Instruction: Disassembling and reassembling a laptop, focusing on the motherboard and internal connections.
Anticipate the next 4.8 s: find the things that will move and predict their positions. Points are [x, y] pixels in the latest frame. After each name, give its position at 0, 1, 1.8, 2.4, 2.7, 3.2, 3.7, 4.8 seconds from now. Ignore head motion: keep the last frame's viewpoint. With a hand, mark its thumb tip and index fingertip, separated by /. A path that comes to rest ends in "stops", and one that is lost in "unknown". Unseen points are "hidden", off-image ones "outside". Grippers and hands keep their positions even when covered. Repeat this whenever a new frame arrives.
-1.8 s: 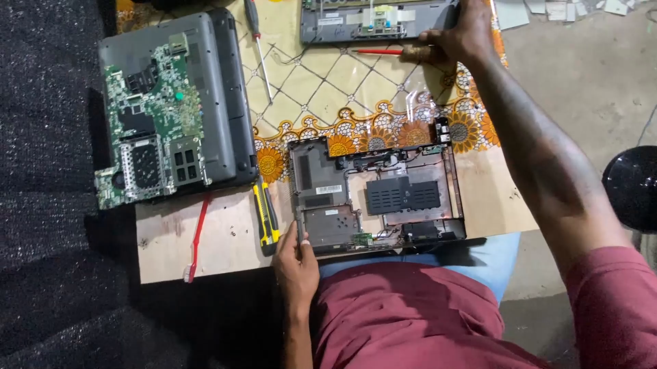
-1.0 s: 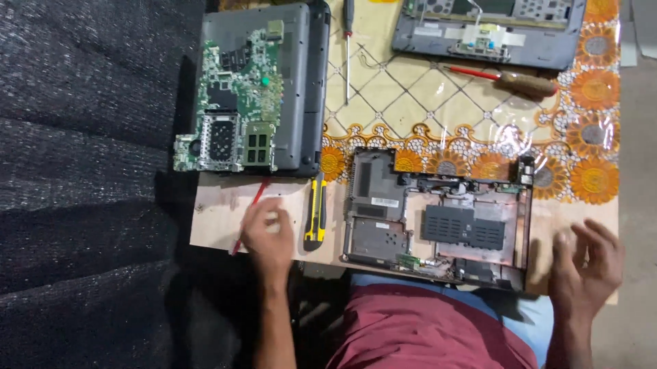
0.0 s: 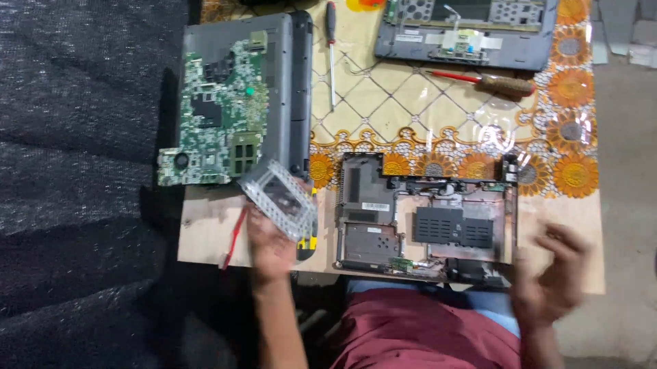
perforated metal drive caddy: [279, 200] [405, 248] [372, 245] stops
left hand: [276, 224]/[273, 171] [335, 252]/[332, 232] [352, 252]/[336, 233] [345, 250]/[336, 232] stops
right hand: [526, 247]/[539, 238] [416, 281]/[431, 237] [393, 273]/[388, 233] [388, 266]/[386, 239] [389, 267]/[386, 235] [402, 255]/[402, 232] [397, 253]/[392, 244] [398, 249]/[395, 245]

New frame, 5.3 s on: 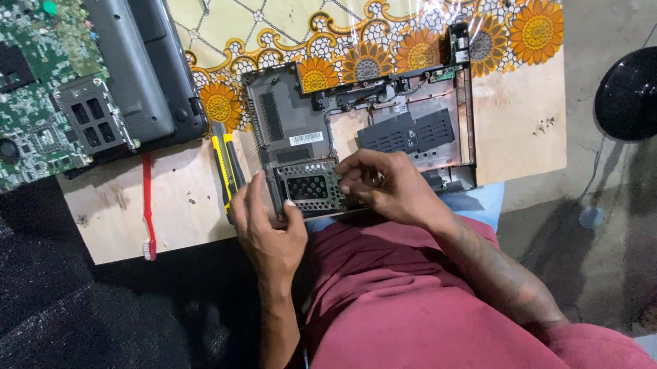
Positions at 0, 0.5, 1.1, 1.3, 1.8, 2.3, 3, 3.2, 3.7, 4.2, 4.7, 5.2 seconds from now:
perforated metal drive caddy: [307, 188] [310, 185] [311, 185] [312, 184] [316, 182] stops
small green wired circuit board: hidden [353, 197] [357, 199] [369, 216] [423, 216] [435, 173] [417, 176] [416, 177] [433, 168] [444, 169] [440, 176] [436, 176]
left hand: [286, 204]/[259, 170] [326, 210]/[315, 156] [326, 213]/[313, 156] [327, 213]/[314, 155] [332, 209]/[320, 156] [333, 209]/[324, 158] [332, 208]/[324, 158] [334, 206]/[324, 157] [333, 207]/[324, 157] [334, 210]/[324, 157] [331, 206]/[327, 159] [329, 208]/[323, 157]
right hand: [345, 189]/[338, 176] [365, 168]/[363, 164] [361, 205]/[371, 208] [385, 224]/[379, 225] [432, 219]/[422, 220] [436, 173]/[431, 165] [423, 172]/[417, 166] [423, 173]/[417, 164] [441, 165]/[435, 155] [451, 166]/[457, 146] [449, 174]/[454, 159] [444, 172]/[448, 162]

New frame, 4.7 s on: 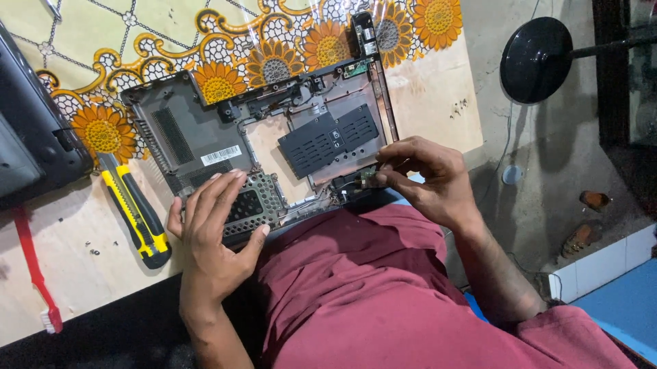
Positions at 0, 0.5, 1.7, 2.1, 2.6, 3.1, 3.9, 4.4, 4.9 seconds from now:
perforated metal drive caddy: [246, 204] [244, 204] [224, 211] [225, 210] stops
left hand: [264, 228]/[247, 177] [261, 230]/[242, 177] [197, 239]/[175, 218] [200, 238]/[183, 220] [205, 230]/[183, 214] [229, 224]/[184, 213] [229, 221]/[175, 206] [216, 231]/[187, 220] [203, 228]/[192, 220]
right hand: [378, 172]/[380, 157] [374, 171]/[375, 161] [271, 208]/[270, 196] [273, 205]/[264, 188] [272, 200]/[261, 188] [271, 200]/[260, 188] [278, 197]/[266, 188] [279, 209]/[276, 198] [270, 208]/[268, 204]

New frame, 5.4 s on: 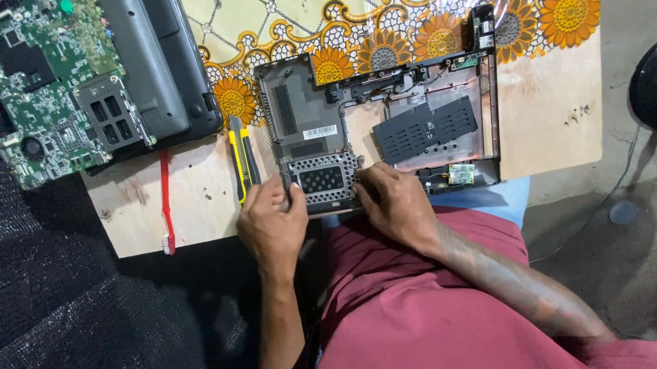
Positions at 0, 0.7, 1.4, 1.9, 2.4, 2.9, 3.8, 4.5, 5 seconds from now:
black slotted cover plate: [425, 127] [425, 127] [425, 129] [434, 132] [368, 75] outside outside stops
green laptop motherboard: [49, 70] [49, 70] [49, 70] [49, 70] [49, 70] [49, 70] [49, 70] [49, 70] [19, 58]
left hand: [291, 187]/[280, 178] [290, 174]/[272, 157] [395, 150]/[376, 123] [389, 142]/[380, 117] [324, 110]/[312, 89] outside [177, 70]/[171, 64] [91, 164]/[101, 170] [89, 167]/[93, 166]
right hand: [356, 187]/[355, 181] [433, 191]/[432, 178] [475, 174]/[476, 161] [478, 174]/[477, 159] [577, 118]/[585, 109] [567, 111]/[565, 111] [556, 115]/[559, 106] [554, 121]/[554, 111] [556, 117]/[551, 113]

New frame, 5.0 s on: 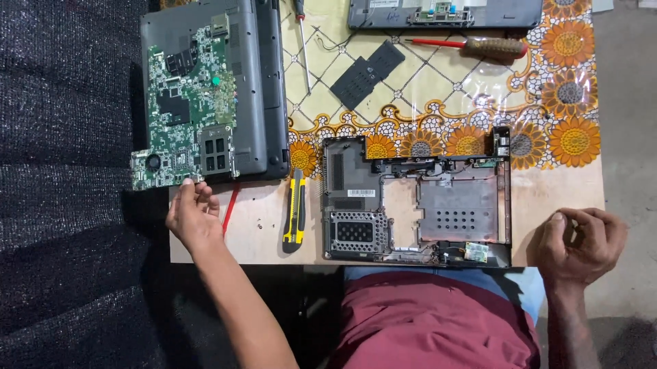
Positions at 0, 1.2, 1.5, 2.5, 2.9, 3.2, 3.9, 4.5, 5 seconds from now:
green laptop motherboard: [189, 109] [183, 103] [186, 100] [207, 122] [388, 176] [461, 223] [518, 244] [459, 216] [403, 208]
left hand: [191, 182]/[192, 182] [175, 168]/[174, 170] [176, 168]/[169, 172] [198, 215]/[179, 187] [322, 235]/[306, 206] [381, 258]/[378, 226] [455, 318]/[433, 241] [379, 234]/[372, 213] [352, 226]/[322, 201]
right hand: [566, 218]/[560, 214] [566, 217]/[562, 215] [565, 216]/[565, 213] [568, 217]/[565, 215] [570, 217]/[568, 215] [646, 237]/[621, 221] [630, 255]/[634, 240] [602, 248]/[603, 237] [518, 237]/[511, 231]

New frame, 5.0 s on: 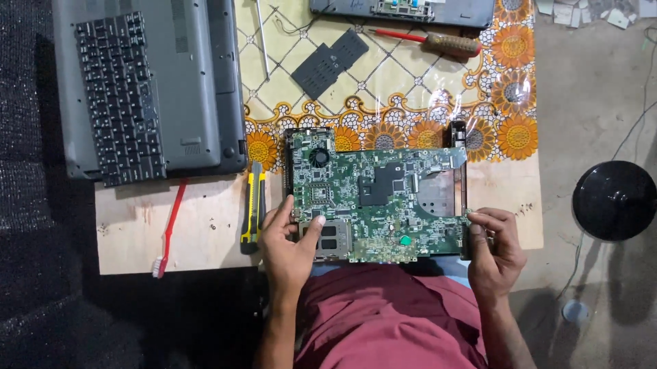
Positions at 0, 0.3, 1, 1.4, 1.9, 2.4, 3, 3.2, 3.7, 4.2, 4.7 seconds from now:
left hand: [321, 220]/[287, 195] [325, 227]/[286, 199] [344, 271]/[310, 209] [331, 255]/[309, 210] [333, 253]/[309, 211] [333, 256]/[306, 211] [328, 251]/[305, 211] [328, 249]/[300, 209] [327, 247]/[304, 210] [364, 255]/[357, 207] [364, 260]/[359, 204]
right hand: [477, 224]/[471, 218] [474, 226]/[468, 221] [470, 226]/[465, 221] [470, 225]/[465, 216] [466, 225]/[462, 217] [463, 223]/[459, 217] [459, 224]/[460, 212] [459, 225]/[462, 210] [460, 235]/[461, 217] [474, 235]/[473, 220] [483, 235]/[477, 220]

